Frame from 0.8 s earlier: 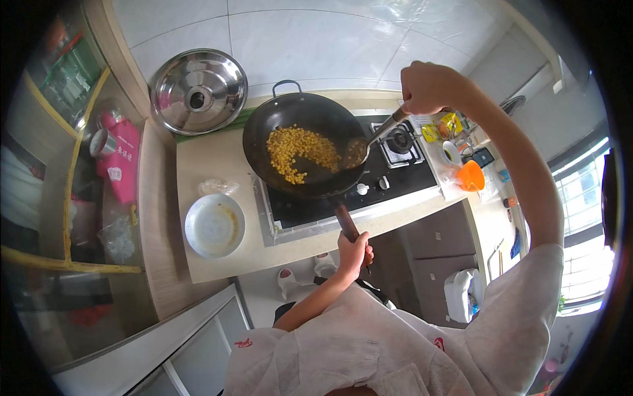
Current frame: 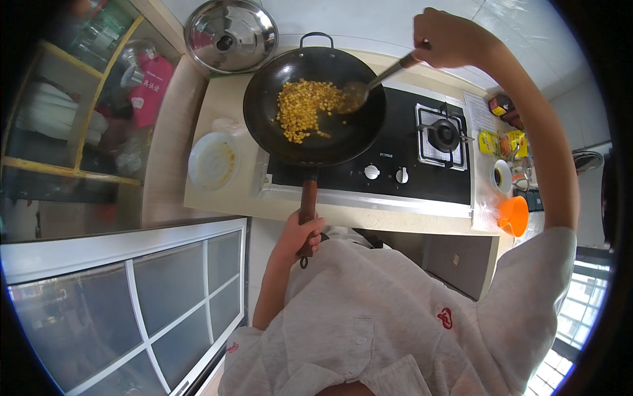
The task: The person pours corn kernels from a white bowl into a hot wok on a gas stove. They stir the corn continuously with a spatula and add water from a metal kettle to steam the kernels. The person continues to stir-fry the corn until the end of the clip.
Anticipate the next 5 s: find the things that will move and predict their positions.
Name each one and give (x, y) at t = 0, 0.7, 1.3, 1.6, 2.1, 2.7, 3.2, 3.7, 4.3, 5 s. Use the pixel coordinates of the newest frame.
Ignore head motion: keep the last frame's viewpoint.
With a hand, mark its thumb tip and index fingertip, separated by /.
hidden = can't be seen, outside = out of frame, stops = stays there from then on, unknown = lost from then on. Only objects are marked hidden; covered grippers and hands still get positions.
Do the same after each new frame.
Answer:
metal spatula with wooden handle: (381, 77) (373, 117) (287, 96) (348, 130) (376, 119) (343, 111) (344, 105) (317, 93) (358, 63) (334, 56)
black wok with wooden handle: (315, 107) (311, 107) (302, 106) (308, 107) (311, 105) (316, 103) (309, 106) (309, 105) (310, 105) (314, 105)
yellow corn kernels: (306, 107) (287, 115) (258, 112) (271, 116) (294, 111) (321, 111) (267, 106) (258, 111) (283, 105) (305, 114)
left hand: (324, 222)/(317, 219) (326, 222)/(318, 220) (332, 222)/(324, 221) (332, 223)/(322, 221) (330, 219)/(321, 218) (324, 220)/(317, 219) (336, 220)/(326, 220) (336, 223)/(328, 219) (322, 221)/(314, 219) (312, 223)/(304, 222)
right hand: (419, 52)/(425, 48) (414, 78)/(422, 78) (311, 92)/(331, 89) (404, 115)/(420, 120) (415, 113)/(422, 122) (376, 117)/(382, 122) (393, 61)/(403, 56) (355, 58)/(367, 51) (410, 45)/(408, 40) (384, 23)/(373, 19)

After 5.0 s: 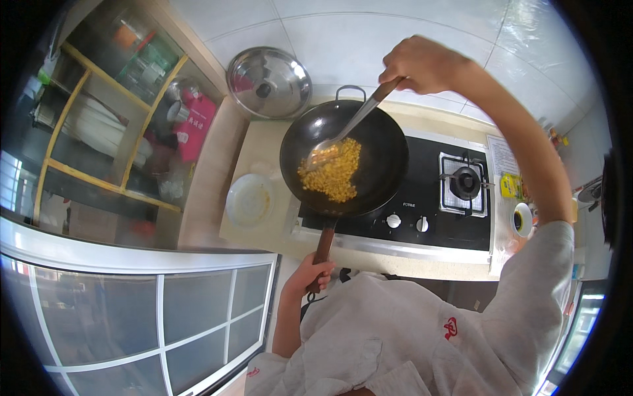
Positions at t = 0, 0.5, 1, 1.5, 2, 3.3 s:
metal spatula with wooden handle: (358, 117) (375, 170) (323, 184) (325, 147) (374, 184) (369, 179)
yellow corn kernels: (331, 170) (301, 172) (277, 165) (292, 167) (329, 172) (310, 178)
left hand: (334, 264)/(328, 263) (346, 267)/(340, 267) (351, 266)/(345, 263) (351, 266)/(345, 260) (343, 260)/(337, 258) (340, 262)/(334, 260)
right hand: (401, 83)/(392, 80) (413, 133)/(439, 138) (361, 161)/(380, 182) (347, 135)/(367, 147) (413, 196)/(419, 201) (463, 126)/(427, 150)

